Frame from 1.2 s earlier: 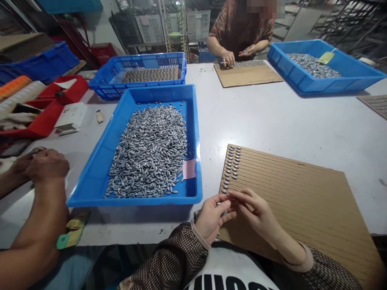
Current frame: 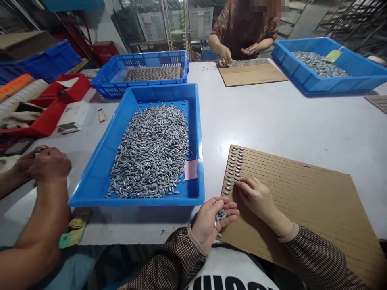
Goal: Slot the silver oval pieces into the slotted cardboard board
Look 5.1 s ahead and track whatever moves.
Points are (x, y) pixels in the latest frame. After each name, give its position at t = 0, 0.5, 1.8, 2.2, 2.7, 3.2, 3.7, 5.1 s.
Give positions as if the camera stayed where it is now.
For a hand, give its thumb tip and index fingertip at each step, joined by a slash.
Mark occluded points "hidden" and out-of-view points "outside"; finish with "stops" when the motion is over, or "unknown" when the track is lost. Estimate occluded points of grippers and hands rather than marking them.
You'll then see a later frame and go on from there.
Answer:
left hand: (224, 200)/(227, 202) (222, 196)/(230, 196) (222, 201)/(226, 198) (225, 198)/(227, 204) (228, 201)/(227, 207) (232, 207)/(230, 205) (232, 207)/(230, 204) (222, 207)/(222, 202)
right hand: (240, 187)/(234, 185) (235, 202)/(227, 194) (244, 193)/(238, 192) (240, 191)/(235, 190) (244, 189)/(239, 186) (242, 186)/(237, 185) (235, 181)/(231, 183) (243, 195)/(236, 194)

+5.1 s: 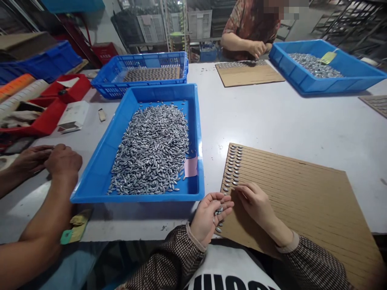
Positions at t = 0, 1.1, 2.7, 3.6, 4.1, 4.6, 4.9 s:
silver oval piece: hidden (227, 200) (232, 192) hidden hidden hidden hidden
left hand: (221, 202)/(222, 197) (227, 200)/(225, 200) (220, 197)/(221, 197) (228, 209)/(224, 208) (212, 238)/(211, 228) (185, 281)/(183, 249) (176, 288)/(181, 259)
right hand: (241, 191)/(235, 190) (235, 206)/(227, 200) (238, 196)/(231, 194) unknown

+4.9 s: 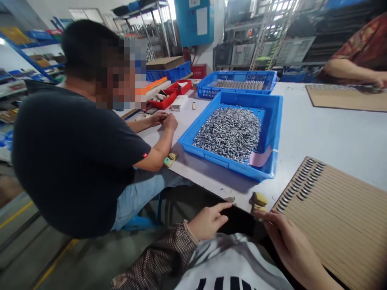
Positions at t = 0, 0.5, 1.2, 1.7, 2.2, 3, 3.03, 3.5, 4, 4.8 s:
handful of silver oval pieces: hidden (232, 225) (268, 194) (272, 192) (277, 193) (266, 192) (266, 193) (269, 193) (274, 199) (277, 195)
silver oval piece: hidden (312, 222) (299, 191) stops
silver oval piece: hidden hidden hidden hidden hidden hidden hidden hidden (280, 189) (295, 198)
left hand: (227, 219)/(232, 207) (237, 216)/(238, 212) (277, 186)/(279, 186) (277, 184)/(280, 184) (281, 183)/(287, 185) (275, 185)/(276, 184) (275, 187)/(276, 186) (276, 185)/(277, 186) (286, 192)/(286, 188) (298, 199)/(293, 201)
right hand: (263, 225)/(255, 214) (315, 227)/(312, 226) (305, 199)/(295, 195) (304, 200)/(294, 193) (293, 198)/(284, 189) (309, 202)/(300, 196) (307, 201)/(298, 196) (301, 202)/(292, 196) (293, 200)/(286, 189) (307, 209)/(299, 195)

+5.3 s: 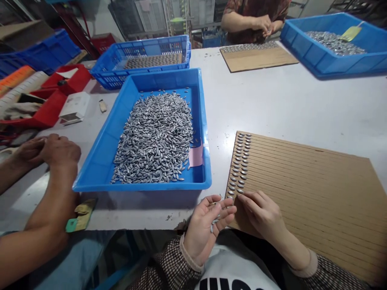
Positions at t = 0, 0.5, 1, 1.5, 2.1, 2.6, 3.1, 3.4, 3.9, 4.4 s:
handful of silver oval pieces: (215, 222) (210, 223) (206, 224) (201, 225) (203, 222) (205, 219) (213, 219) (216, 229) (191, 230) (164, 232)
silver oval piece: hidden (229, 208) (232, 209) (244, 204) (237, 200) (238, 201) hidden hidden hidden hidden
left hand: (222, 203)/(219, 200) (224, 202)/(227, 205) (232, 207)/(228, 211) (204, 209)/(205, 203) (207, 205)/(208, 203) (209, 202)/(209, 200) (209, 198)/(216, 198) (212, 199)/(222, 198) (227, 223)/(227, 216) (168, 217)/(172, 215)
right hand: (246, 202)/(237, 198) (248, 203)/(236, 197) (242, 215)/(234, 210) (250, 210)/(243, 204) (242, 205)/(235, 203) (242, 205)/(237, 203) (240, 212)/(232, 201) (223, 220)/(213, 216) unknown

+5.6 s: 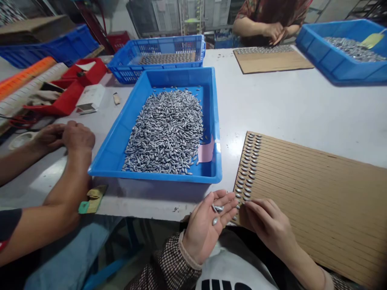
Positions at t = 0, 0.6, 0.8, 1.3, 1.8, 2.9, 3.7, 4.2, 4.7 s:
handful of silver oval pieces: (216, 213) (218, 222) (196, 208) (200, 212) (208, 214) (219, 217) (215, 216) (213, 216) (212, 216)
silver oval piece: hidden (245, 209) (250, 210) (244, 210) (244, 210) (247, 217) (243, 215) stops
left hand: (213, 192)/(224, 194) (223, 201)/(228, 197) (196, 196)/(202, 190) (199, 197)/(207, 192) (205, 196)/(217, 193) (215, 200)/(222, 194) (212, 198)/(219, 195) (211, 199)/(218, 196) (211, 199)/(217, 197)
right hand: (252, 213)/(244, 205) (252, 216)/(246, 213) (259, 218)/(250, 213) (252, 218)/(243, 212) (251, 218)/(243, 212) (256, 223)/(251, 221) (249, 222)/(242, 218) (256, 221)/(248, 214) (255, 218)/(244, 214)

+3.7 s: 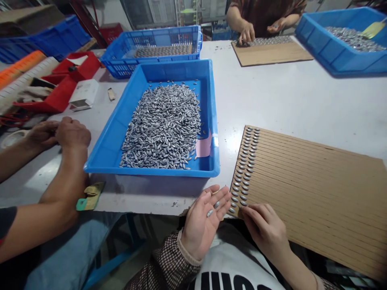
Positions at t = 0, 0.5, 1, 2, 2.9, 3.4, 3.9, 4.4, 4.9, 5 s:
handful of silver oval pieces: (213, 209) (211, 209) (209, 209) (208, 208) (208, 208) (208, 208) (207, 209) (219, 218) hidden hidden
left hand: (209, 192)/(217, 189) (209, 193)/(215, 190) (209, 193)/(215, 191) (208, 193)/(213, 191) (208, 193)/(213, 192) (208, 194)/(212, 191) (207, 193)/(212, 191) (215, 194)/(223, 188) (232, 205)/(236, 200) (236, 208)/(236, 206)
right hand: (247, 214)/(240, 211) (254, 214)/(245, 207) (253, 210)/(242, 207) (253, 211)/(243, 207) (254, 211)/(241, 206) (254, 211)/(242, 206) (254, 211)/(243, 207) (234, 216)/(226, 209) (241, 214)/(239, 217) (243, 213)/(242, 216)

